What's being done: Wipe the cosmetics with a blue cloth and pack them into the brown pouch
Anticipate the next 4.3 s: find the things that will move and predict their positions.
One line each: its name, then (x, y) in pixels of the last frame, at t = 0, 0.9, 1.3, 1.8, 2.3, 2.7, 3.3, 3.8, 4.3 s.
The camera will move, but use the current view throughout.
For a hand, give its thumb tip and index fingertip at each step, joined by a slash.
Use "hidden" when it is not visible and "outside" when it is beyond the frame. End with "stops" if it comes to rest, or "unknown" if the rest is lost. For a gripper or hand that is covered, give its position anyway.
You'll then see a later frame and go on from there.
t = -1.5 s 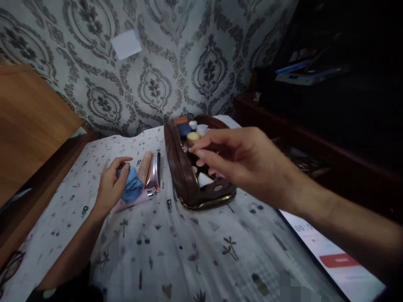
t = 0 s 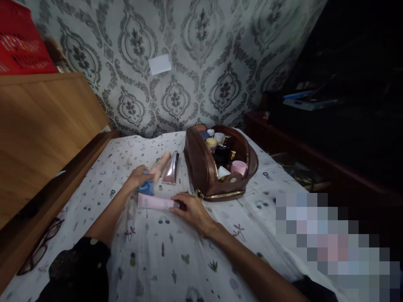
blue cloth: (146, 186) (162, 179) (175, 207) (151, 200) (146, 195) (164, 214) (136, 214) (169, 203) (146, 213)
pink tube with silver cap: (157, 203) (162, 203) (179, 204) (164, 203) (159, 202) (170, 202) (160, 204) (177, 204) (168, 211)
left hand: (153, 175)/(148, 175) (167, 172)/(164, 168) (177, 198)/(175, 199) (149, 194)/(152, 194) (144, 188)/(148, 185) (172, 204)/(173, 198) (138, 206)/(142, 198) (172, 206)/(175, 189) (155, 221)/(150, 214)
right hand: (172, 209)/(169, 201) (171, 211)/(171, 202) (170, 210)/(173, 202) (172, 207)/(173, 200) (172, 208)/(172, 198) (171, 209)/(172, 199) (173, 202)/(174, 194) (174, 207)/(175, 200) (181, 204)/(180, 198)

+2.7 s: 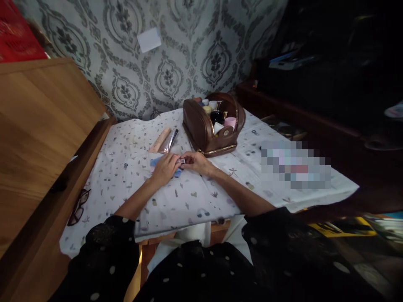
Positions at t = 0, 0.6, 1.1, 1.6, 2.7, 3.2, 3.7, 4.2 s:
blue cloth: (174, 172) (152, 176) (178, 164) (161, 170) (168, 176) (172, 165) (166, 156) (166, 158)
pink tube with silver cap: (179, 162) (170, 163) (184, 160) (179, 162) (179, 165) (189, 161) (192, 167) (194, 169)
left hand: (180, 163)/(180, 160) (152, 169)/(155, 163) (180, 167)/(181, 153) (169, 174)/(164, 172) (175, 176)/(173, 170) (178, 159)/(174, 164) (175, 151)/(174, 148) (174, 153)/(173, 151)
right hand: (180, 167)/(179, 162) (181, 160)/(180, 156) (183, 161)/(183, 159) (189, 154)/(187, 155) (187, 161)/(184, 158) (186, 154)/(183, 151) (184, 162)/(180, 162) (186, 159)/(181, 164)

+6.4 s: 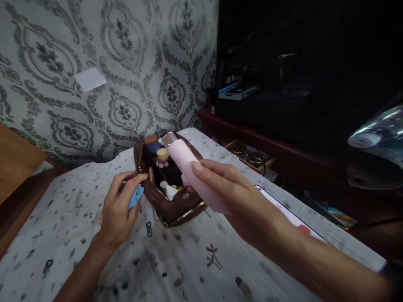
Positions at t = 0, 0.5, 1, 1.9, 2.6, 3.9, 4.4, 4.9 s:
blue cloth: (135, 196) (136, 196) (137, 196) (94, 190) (116, 219) (124, 263) (88, 282) (99, 274)
pink tube with silver cap: (192, 170) (160, 170) (150, 170) hidden hidden hidden hidden hidden
shiny silver tube: (125, 196) (125, 196) (125, 196) (125, 196) (126, 196) (135, 247) (117, 260) (130, 250)
left hand: (135, 190)/(147, 176) (135, 192)/(146, 176) (135, 193)/(145, 176) (100, 183)/(103, 175) (120, 213)/(123, 192) (124, 259)/(126, 246) (90, 268)/(90, 271) (104, 273)/(97, 242)
right hand: (187, 162)/(182, 175) (153, 163)/(150, 157) (147, 160)/(145, 161) (169, 161)/(171, 169) (127, 249)/(127, 222) (121, 275)/(133, 246) (119, 274)/(130, 244) (123, 281)/(126, 242)

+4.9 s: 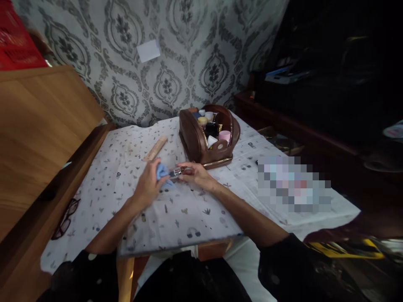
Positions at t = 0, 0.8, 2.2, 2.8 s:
blue cloth: (163, 174) (153, 183) (180, 179) (161, 187)
shiny silver tube: (176, 173) (167, 173) (181, 173) (170, 174)
left hand: (166, 174)/(161, 160) (159, 179)/(157, 181) (184, 178)/(179, 161) (166, 185)/(159, 180)
right hand: (178, 179)/(175, 167) (181, 167)/(183, 169) (181, 170)/(182, 170) (182, 174)/(179, 164)

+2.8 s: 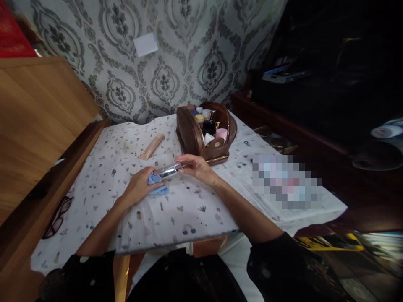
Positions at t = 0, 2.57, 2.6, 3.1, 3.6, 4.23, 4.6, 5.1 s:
blue cloth: (157, 184) (173, 183) (174, 183) (177, 187) (179, 197) (171, 194) (209, 184) (232, 172)
shiny silver tube: (167, 171) (163, 179) (163, 179) (173, 183) (181, 191) (210, 189) (272, 177) (285, 135)
left hand: (162, 182)/(155, 177) (173, 181)/(174, 171) (173, 181)/(174, 171) (183, 188)/(181, 174) (185, 204)/(182, 180) (181, 184)/(168, 191) (221, 170)/(211, 176) (253, 177)/(246, 176)

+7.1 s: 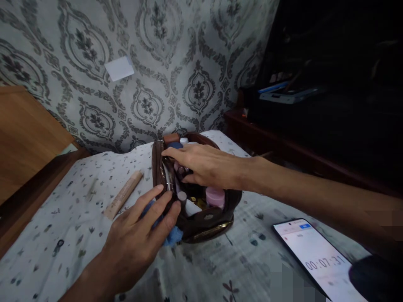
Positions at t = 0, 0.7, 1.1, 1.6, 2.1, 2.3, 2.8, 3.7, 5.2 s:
blue cloth: (172, 234) (173, 234) (173, 234) (170, 232) (133, 194) (127, 198) outside outside outside
beige tube: (123, 195) (123, 195) (123, 195) (123, 195) (134, 180) (132, 183) (118, 264) (101, 288) (101, 300)
left hand: (157, 221)/(178, 205) (161, 221)/(179, 206) (162, 220)/(179, 207) (158, 220)/(180, 202) (130, 192)/(125, 182) (126, 200)/(123, 188) outside/(104, 271) outside/(78, 296) outside
right hand: (187, 175)/(167, 162) (175, 195)/(175, 193) (178, 177)/(178, 183) (190, 159)/(182, 161) (214, 187)/(197, 182) (174, 288)/(152, 287) (109, 263)/(123, 250) outside/(126, 260) outside/(122, 275)

